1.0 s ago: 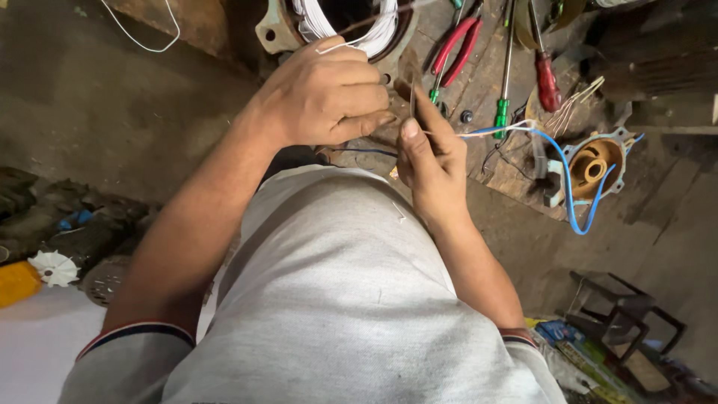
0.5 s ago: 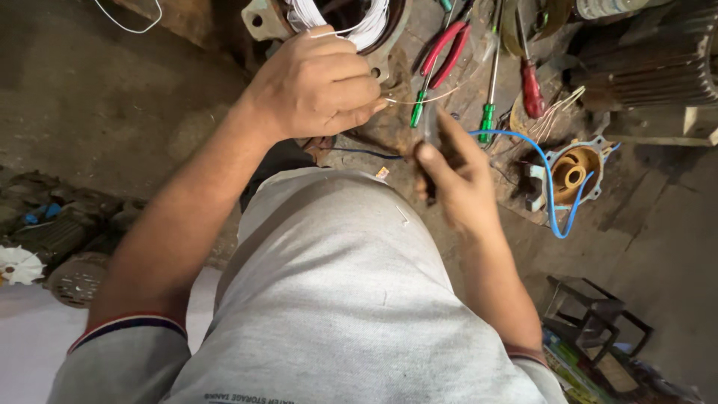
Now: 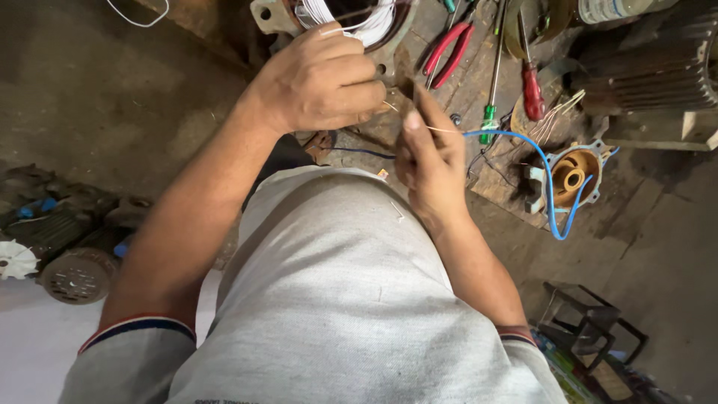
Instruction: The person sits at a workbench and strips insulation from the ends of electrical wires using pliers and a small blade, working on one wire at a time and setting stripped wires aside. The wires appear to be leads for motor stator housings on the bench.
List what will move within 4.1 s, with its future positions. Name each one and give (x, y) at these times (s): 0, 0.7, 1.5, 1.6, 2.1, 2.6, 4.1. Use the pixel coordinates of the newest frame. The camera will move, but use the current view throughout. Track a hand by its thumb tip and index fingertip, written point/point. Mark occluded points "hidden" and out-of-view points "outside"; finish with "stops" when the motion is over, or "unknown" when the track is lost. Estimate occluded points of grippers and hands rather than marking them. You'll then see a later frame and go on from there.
white lead wire with stripped copper end: (388, 105) (385, 101) (369, 109) (367, 109) (366, 123) (354, 123) (352, 144)
small knife with dark handle: (412, 118) (406, 131) (422, 173) (392, 164) (428, 194) (370, 181) (376, 186)
left hand: (377, 107)/(361, 96) (372, 106)/(349, 94) (357, 106)/(335, 94) (354, 108)/(338, 95) (348, 115)/(337, 100) (336, 116)/(324, 104) (340, 141)/(344, 117)
right hand: (414, 119)/(409, 85) (399, 145)/(401, 93) (413, 187)/(444, 139) (384, 174)/(410, 126) (427, 203)/(447, 184) (373, 171)/(387, 145) (384, 177)/(398, 181)

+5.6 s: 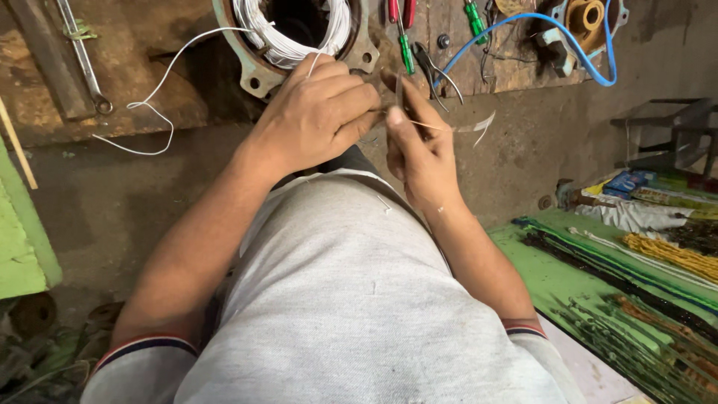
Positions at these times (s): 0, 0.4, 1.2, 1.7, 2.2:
white lead wire with stripped copper end: (386, 112) (374, 104) (364, 114) (380, 155) (330, 145)
small knife with dark handle: (399, 107) (470, 137) (468, 133) (387, 111) hidden
left hand: (379, 114)/(364, 106) (366, 111)/(352, 104) (352, 124)/(341, 115) (369, 164)/(369, 153) (294, 180)/(277, 158)
right hand: (403, 110)/(402, 73) (466, 140)/(464, 102) (457, 157)/(461, 122) (392, 127)/(386, 89) (354, 111)/(346, 86)

